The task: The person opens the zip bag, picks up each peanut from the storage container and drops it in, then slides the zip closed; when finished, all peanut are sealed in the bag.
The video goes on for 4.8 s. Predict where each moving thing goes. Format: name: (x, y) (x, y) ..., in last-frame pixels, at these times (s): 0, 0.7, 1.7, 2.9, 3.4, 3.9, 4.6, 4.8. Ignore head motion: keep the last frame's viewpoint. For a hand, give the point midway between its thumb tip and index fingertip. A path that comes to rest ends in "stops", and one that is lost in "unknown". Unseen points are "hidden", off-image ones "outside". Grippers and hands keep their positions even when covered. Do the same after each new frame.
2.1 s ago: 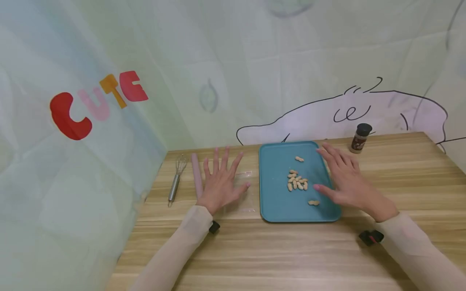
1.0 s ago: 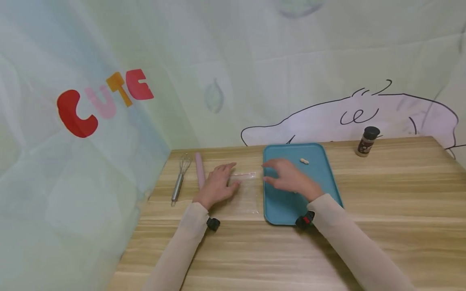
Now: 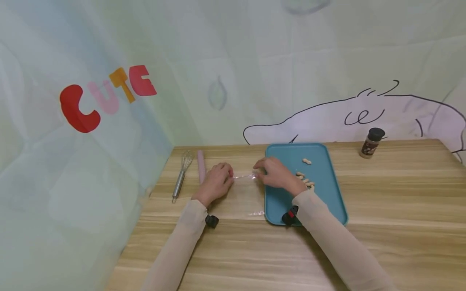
clear zip bag: (248, 196) (247, 196) (250, 173) (265, 170) (271, 173) (269, 172) stops
left hand: (225, 177) (224, 179) (235, 155) (255, 146) (254, 146) (256, 148) (255, 151) (255, 152)
right hand: (246, 171) (244, 173) (251, 158) (259, 147) (260, 147) (261, 147) (256, 154) (256, 153)

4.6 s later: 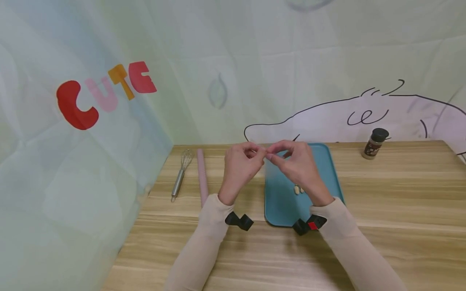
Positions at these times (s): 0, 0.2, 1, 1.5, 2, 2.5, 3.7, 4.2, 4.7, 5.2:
clear zip bag: (268, 172) (268, 172) (270, 164) (268, 164) (270, 162) (272, 160) (273, 164) (278, 162) (277, 161) (281, 164)
left hand: (256, 150) (256, 151) (258, 160) (259, 159) (259, 161) (252, 164) (258, 165) (277, 156) (275, 157) (279, 159)
right hand: (257, 153) (257, 153) (262, 154) (260, 158) (260, 159) (273, 151) (273, 160) stops

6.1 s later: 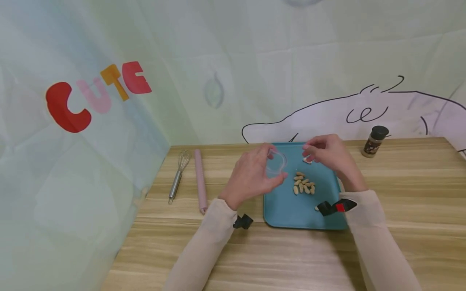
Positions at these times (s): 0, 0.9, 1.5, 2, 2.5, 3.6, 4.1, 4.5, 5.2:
peanut in shell: (307, 161) (307, 161) (307, 161) (306, 160) (304, 160) (286, 160) (285, 169) hidden hidden
right hand: (293, 148) (297, 152) (299, 152) (299, 158) (297, 160) (281, 160) (279, 167) (284, 164) (290, 164)

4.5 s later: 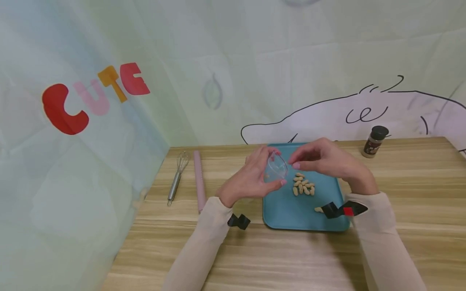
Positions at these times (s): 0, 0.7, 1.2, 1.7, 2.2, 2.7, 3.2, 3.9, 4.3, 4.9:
peanut in shell: (299, 175) (299, 175) (299, 175) (299, 175) (299, 173) (304, 170) (300, 161) (292, 152) (284, 158) (278, 164)
right hand: (283, 165) (290, 165) (290, 170) (289, 173) (290, 173) (294, 169) (289, 160) (283, 152) (275, 157) (273, 161)

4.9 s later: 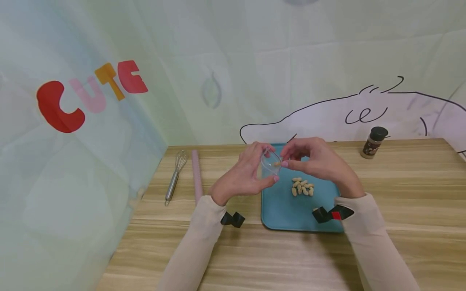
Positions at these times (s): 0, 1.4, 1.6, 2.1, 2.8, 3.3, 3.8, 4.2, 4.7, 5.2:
peanut in shell: (296, 179) (296, 179) (296, 179) (296, 179) (296, 172) (295, 163) (292, 154) (283, 160) (270, 166) hidden
right hand: (272, 161) (288, 174) (288, 177) (288, 178) (286, 172) (284, 164) (282, 154) (273, 157) (270, 159) (282, 156)

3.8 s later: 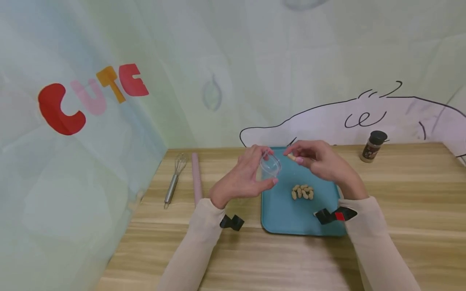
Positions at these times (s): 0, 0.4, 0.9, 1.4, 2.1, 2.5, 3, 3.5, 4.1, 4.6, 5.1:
peanut in shell: (292, 157) (283, 163) (270, 169) hidden hidden hidden hidden hidden hidden hidden hidden
peanut in shell: (299, 193) (299, 193) (299, 193) (299, 193) (299, 193) (299, 193) (299, 192) (300, 192) (300, 192) (299, 184) (296, 174)
right hand: (282, 157) (273, 160) (270, 162) (282, 159) (289, 178) (290, 187) (289, 191) (290, 192) (290, 192) (289, 181) (288, 169)

